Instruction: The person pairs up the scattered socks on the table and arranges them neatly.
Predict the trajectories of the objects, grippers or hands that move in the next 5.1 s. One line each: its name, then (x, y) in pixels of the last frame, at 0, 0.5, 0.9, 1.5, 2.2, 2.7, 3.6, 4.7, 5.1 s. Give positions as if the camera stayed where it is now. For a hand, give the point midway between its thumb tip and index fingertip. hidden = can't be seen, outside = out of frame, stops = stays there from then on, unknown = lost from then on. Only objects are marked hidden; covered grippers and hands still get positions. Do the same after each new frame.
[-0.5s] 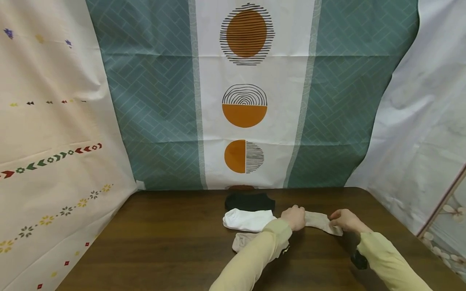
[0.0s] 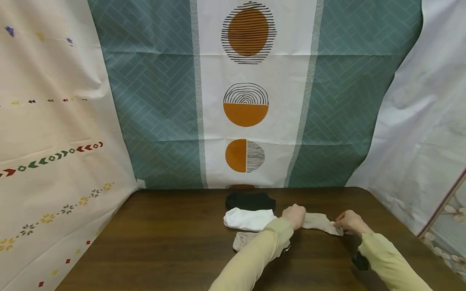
beige sock: (320, 221) (318, 223) (316, 222) (310, 218) (299, 217) (292, 217) (277, 219) (266, 224) (262, 229)
left hand: (299, 217) (299, 216) (298, 214) (292, 211) (280, 210) (273, 212) (258, 214) (245, 219) (242, 224)
right hand: (334, 225) (333, 227) (331, 225) (325, 221) (314, 218) (307, 217) (291, 218) (279, 223) (276, 226)

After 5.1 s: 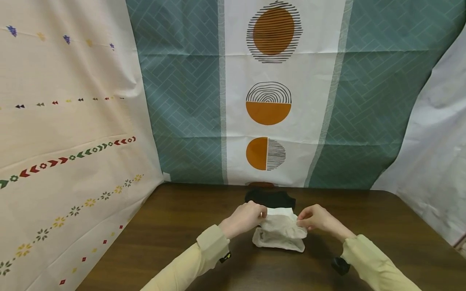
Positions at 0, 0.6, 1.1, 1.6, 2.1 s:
beige sock: (282, 226) (280, 233) (279, 235) (279, 237) hidden
left hand: (262, 219) (258, 227) (259, 232) (261, 232) unknown
right hand: (296, 224) (293, 231) (294, 234) (295, 235) unknown

